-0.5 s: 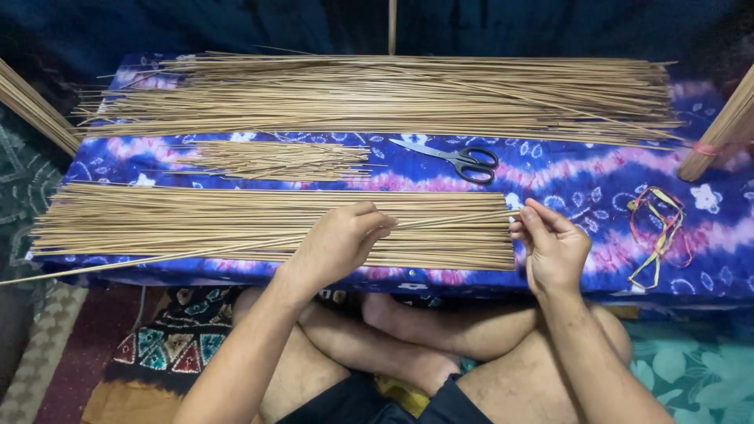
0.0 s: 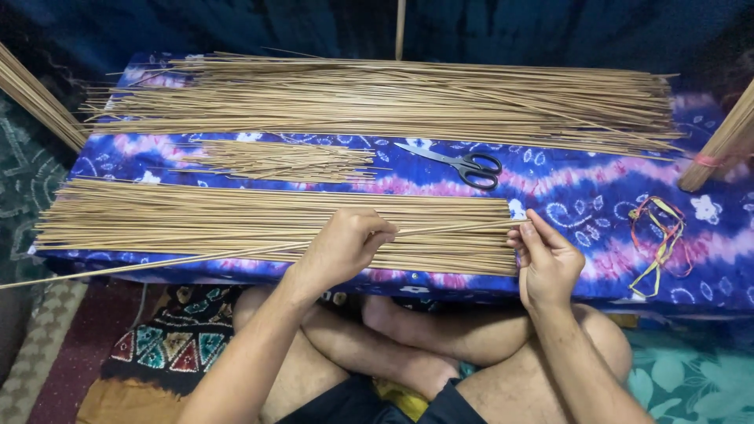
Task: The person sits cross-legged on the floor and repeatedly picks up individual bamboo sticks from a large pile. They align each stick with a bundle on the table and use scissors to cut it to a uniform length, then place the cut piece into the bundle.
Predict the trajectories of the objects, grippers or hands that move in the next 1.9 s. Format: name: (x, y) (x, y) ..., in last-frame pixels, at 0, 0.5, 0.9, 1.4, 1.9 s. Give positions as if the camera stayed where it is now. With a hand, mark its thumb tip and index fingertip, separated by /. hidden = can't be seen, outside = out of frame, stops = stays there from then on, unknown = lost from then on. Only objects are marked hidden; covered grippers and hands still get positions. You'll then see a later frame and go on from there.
long thin bamboo sticks: (239, 253) (243, 263) (250, 256) (277, 246) (320, 249)
left hand: (389, 238)/(395, 241) (390, 245)/(396, 244) (412, 252)/(412, 253) (390, 242)/(384, 244) (392, 241)/(388, 241)
right hand: (528, 228)/(535, 213) (517, 227)/(540, 201) (438, 256)/(429, 247) (471, 251)/(467, 250) (461, 252)/(457, 251)

